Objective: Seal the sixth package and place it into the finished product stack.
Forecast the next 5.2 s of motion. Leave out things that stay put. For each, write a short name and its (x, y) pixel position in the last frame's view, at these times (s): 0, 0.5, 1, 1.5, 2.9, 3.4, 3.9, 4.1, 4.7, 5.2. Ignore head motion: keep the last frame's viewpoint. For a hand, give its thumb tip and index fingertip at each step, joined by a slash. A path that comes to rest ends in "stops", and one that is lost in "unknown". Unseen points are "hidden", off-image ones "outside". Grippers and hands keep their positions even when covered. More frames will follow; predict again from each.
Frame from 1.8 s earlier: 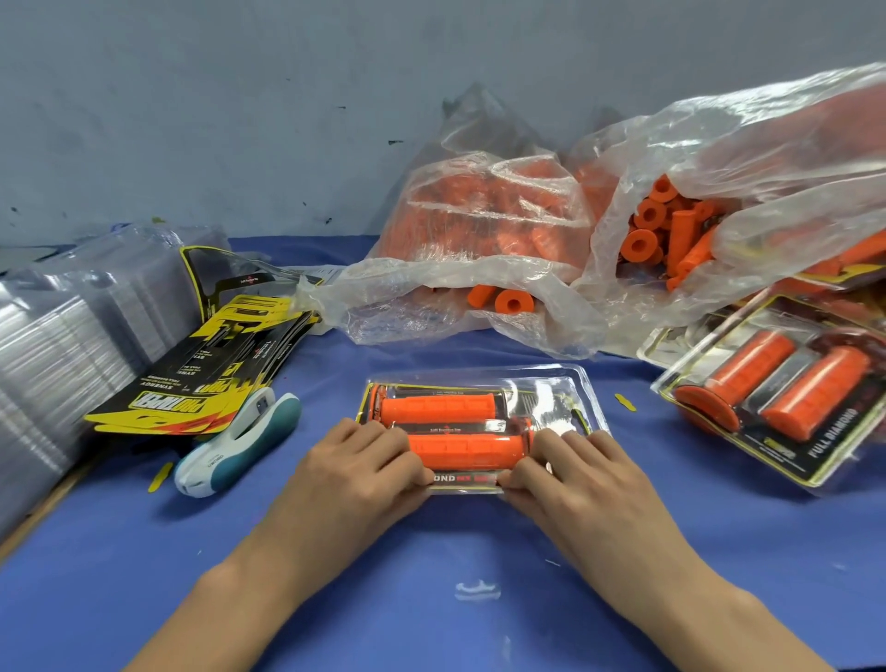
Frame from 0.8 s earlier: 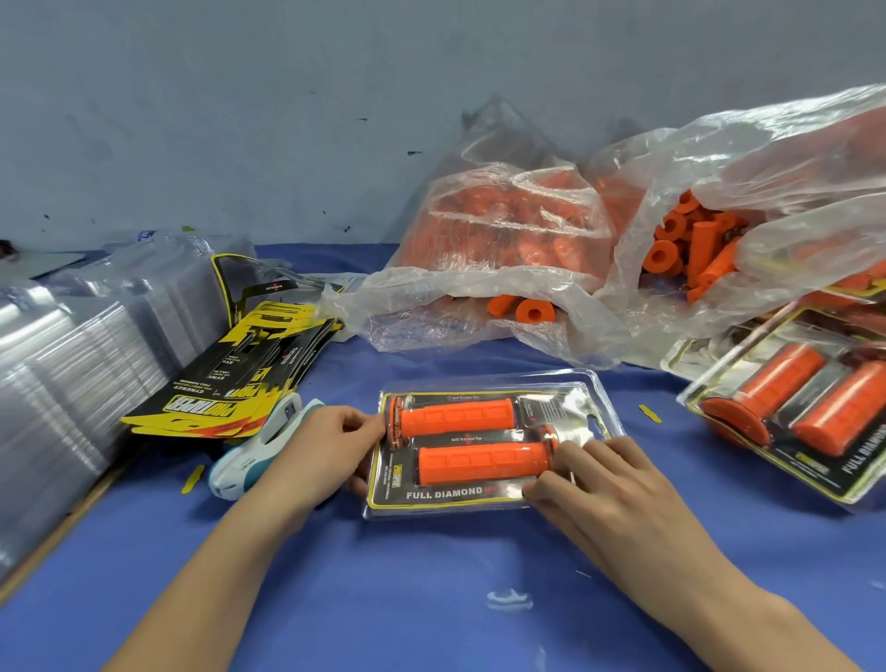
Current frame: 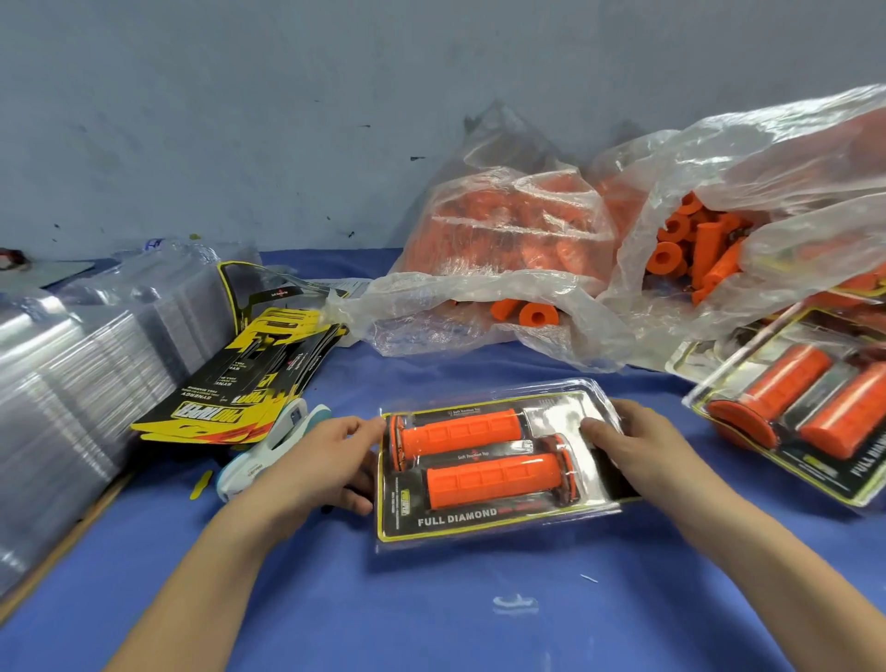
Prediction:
blister package of orange grips: (498, 461) (504, 460) (509, 457) (519, 458) (526, 464) (527, 465) (548, 449) (550, 448) (555, 445) (554, 452)
left hand: (392, 420)/(387, 455) (388, 412)/(381, 449) (400, 416)/(387, 452) (410, 423)/(393, 465) (416, 426)/(416, 472) (412, 439)/(424, 482) (480, 510)/(519, 534) (475, 475)/(449, 471) (537, 512)/(518, 513) (521, 518)/(505, 522)
right hand: (583, 422)/(579, 428) (587, 398)/(575, 439) (585, 412)/(586, 438) (612, 399)/(617, 442) (613, 402)/(622, 439) (636, 374)/(642, 365) (542, 538)/(549, 545) (562, 530)/(562, 535) (555, 527)/(557, 523) (554, 540)/(547, 534)

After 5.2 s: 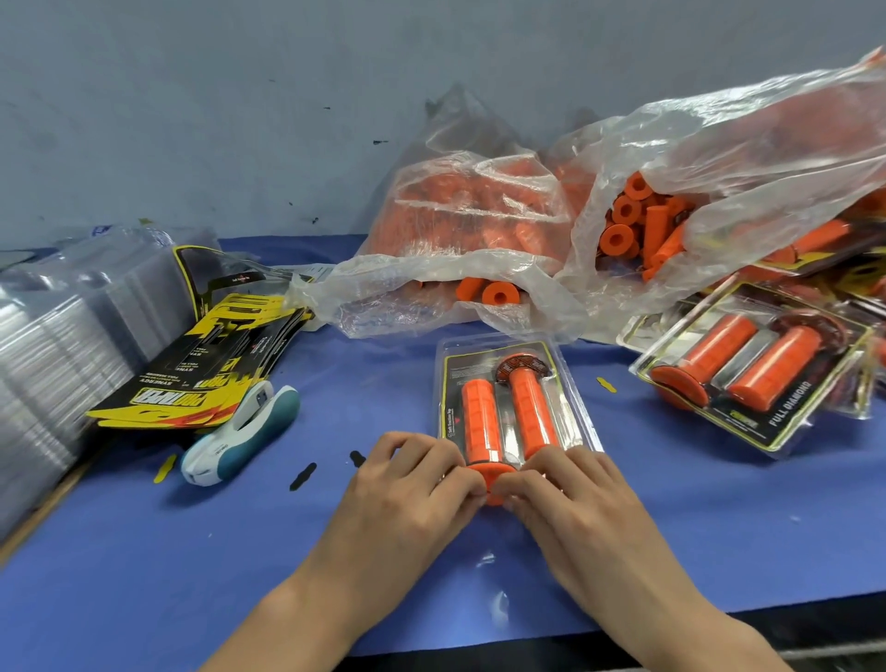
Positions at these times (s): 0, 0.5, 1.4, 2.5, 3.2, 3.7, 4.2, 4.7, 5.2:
blister package of orange grips: (509, 416) (511, 417) (466, 428) (445, 430) (444, 432) (451, 431) (447, 435) (442, 431) (436, 425)
left hand: (480, 476)/(465, 482) (493, 492)/(451, 491) (476, 484)/(461, 492) (492, 476)/(476, 485) (501, 475)/(485, 489) (504, 471)/(488, 485) (506, 479)/(490, 488) (511, 469)/(499, 477) (487, 464)/(474, 472)
right hand: (509, 494)/(503, 490) (511, 491)/(514, 495) (537, 492)/(528, 509) (575, 427)/(575, 443) (546, 468)/(549, 467) (578, 442)/(563, 451) (554, 445)/(556, 470) (554, 428)/(572, 455) (527, 465)/(536, 469)

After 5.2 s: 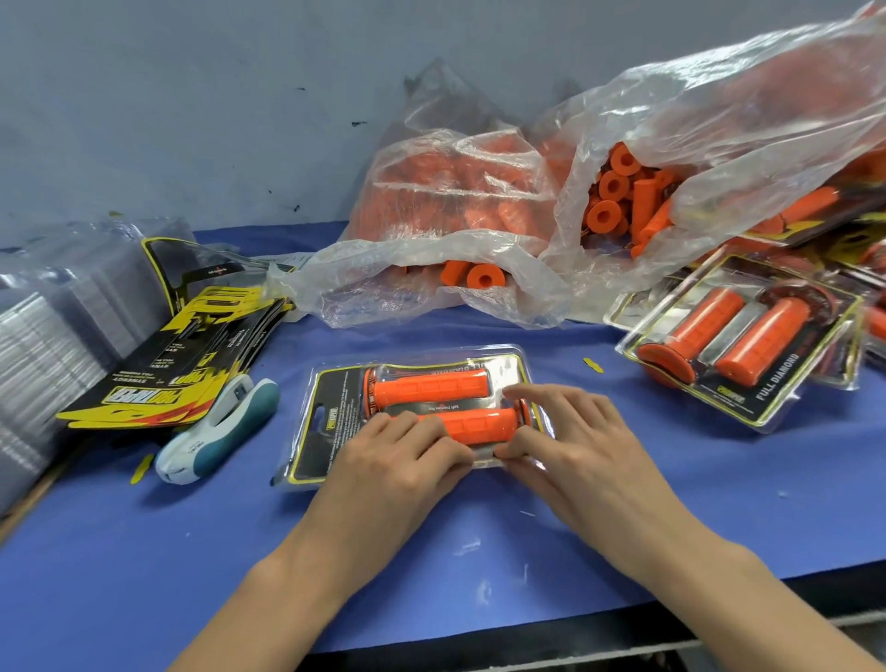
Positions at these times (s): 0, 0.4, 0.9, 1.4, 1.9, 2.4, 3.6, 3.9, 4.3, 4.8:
blister package of orange grips: (415, 413) (417, 405) (414, 400) (415, 401) (415, 400) (417, 399) (422, 399) (419, 399) (429, 389) (431, 387)
teal and white stapler: (217, 431) (217, 431) (231, 414) (248, 411) (237, 386) (396, 514) (437, 502) (431, 504) (340, 507) (244, 422)
left hand: (467, 451)/(455, 459) (419, 449)/(408, 456) (255, 423)/(206, 411) (280, 410)/(241, 360) (221, 350)/(301, 350) (429, 416)/(464, 475) (458, 416)/(480, 479) (460, 423)/(475, 479) (410, 458)/(365, 452) (284, 421)/(215, 419)
right hand: (509, 451)/(519, 453) (491, 459)/(492, 449) (486, 452)/(493, 448) (484, 455)/(492, 448) (483, 453)/(489, 450) (485, 450)/(489, 446) (468, 451)/(451, 413) (459, 452)/(449, 423) (478, 443)/(465, 425) (534, 436)/(539, 428)

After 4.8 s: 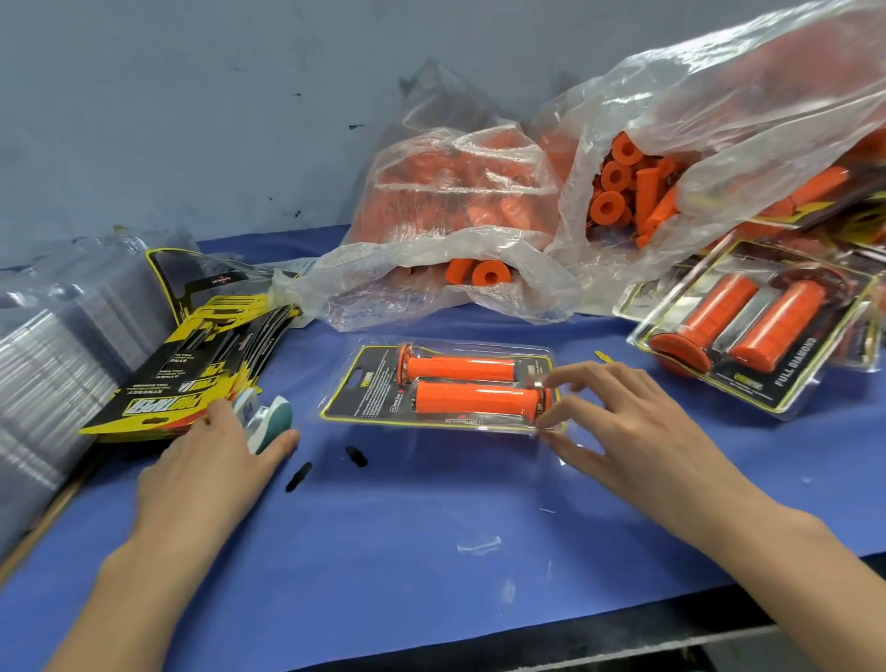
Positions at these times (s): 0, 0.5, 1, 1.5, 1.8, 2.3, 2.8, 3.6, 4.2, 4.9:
blister package of orange grips: (443, 387) (450, 380) (465, 384) (490, 388) (476, 397) (464, 393) (453, 401) (495, 429) (497, 433) (477, 417)
teal and white stapler: (257, 430) (223, 456) stops
left hand: (296, 427)/(228, 428) (302, 382)/(280, 370) (439, 443)/(440, 441) (429, 463)/(411, 465) (440, 485)/(414, 484) (490, 496)/(460, 487) (454, 471)/(473, 477) (382, 438)/(381, 428) (492, 475)/(485, 483) (496, 477)/(521, 496)
right hand: (549, 432)/(554, 424) (569, 416)/(563, 410) (539, 440)/(530, 415) (549, 423)/(548, 421) (540, 425)/(540, 423) (480, 481)/(488, 477) (583, 446)/(522, 443) (565, 381)/(536, 371) (570, 380)/(541, 375) (554, 360)/(536, 351)

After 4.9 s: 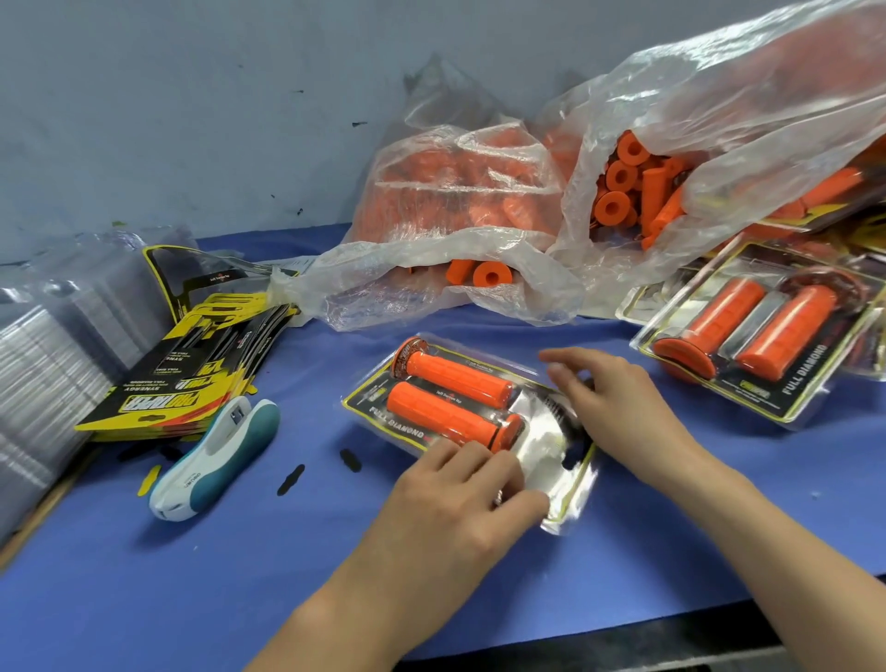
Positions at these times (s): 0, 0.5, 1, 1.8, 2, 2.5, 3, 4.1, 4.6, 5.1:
blister package of orange grips: (473, 423) (439, 405) (439, 414) (440, 417) (445, 418) (440, 411) (420, 393) (441, 389) (437, 385) (436, 383)
teal and white stapler: (215, 459) (215, 459) (215, 459) (215, 459) (215, 459) (215, 459) (215, 459) (239, 431) (356, 503) (447, 484)
left hand: (491, 485)/(517, 506) (468, 471)/(484, 473) (473, 480)/(493, 490) (477, 475)/(497, 499) (484, 478)/(503, 499) (495, 474)/(496, 488) (483, 445)/(472, 458) (268, 452)/(213, 425) (408, 466)/(414, 510) (480, 409)/(509, 457)
right hand: (554, 365)/(536, 355) (554, 363)/(545, 370) (504, 376)/(511, 369) (492, 402)/(505, 387) (513, 378)/(514, 392) (517, 367)/(508, 366) (475, 483)/(479, 446) (531, 448)/(527, 458) (522, 445)/(518, 454) (517, 443)/(512, 452)

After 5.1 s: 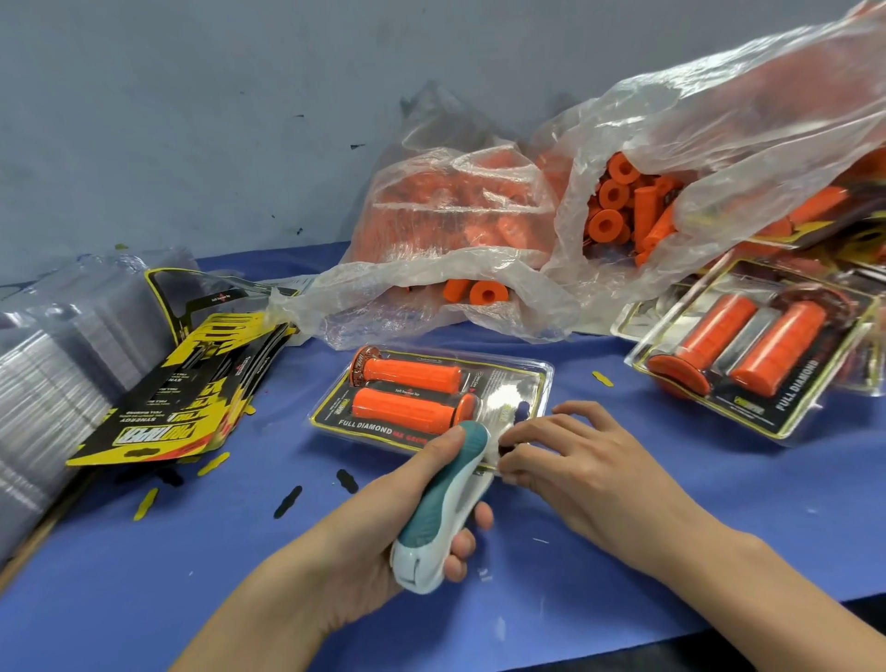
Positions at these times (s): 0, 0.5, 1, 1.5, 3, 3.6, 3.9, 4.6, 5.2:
blister package of orange grips: (433, 403) (433, 404) (433, 410) (436, 405) (451, 375) (458, 408) (460, 422) (603, 250) outside
teal and white stapler: (443, 507) (450, 505) (447, 514) (410, 522) (213, 468) (213, 468) (213, 468) (213, 468) hidden
left hand: (476, 430)/(506, 477) (485, 431)/(508, 485) (488, 440)/(499, 497) (455, 449)/(471, 514) (374, 351)/(408, 366) (344, 331)/(366, 354) (343, 334)/(370, 357) (527, 356)/(546, 369) outside
right hand: (514, 463)/(510, 472) (497, 474)/(498, 451) (483, 484)/(475, 439) (487, 486)/(475, 414) (529, 336)/(520, 395) (530, 346)/(487, 358) (526, 346)/(489, 384) (719, 246)/(656, 250) outside

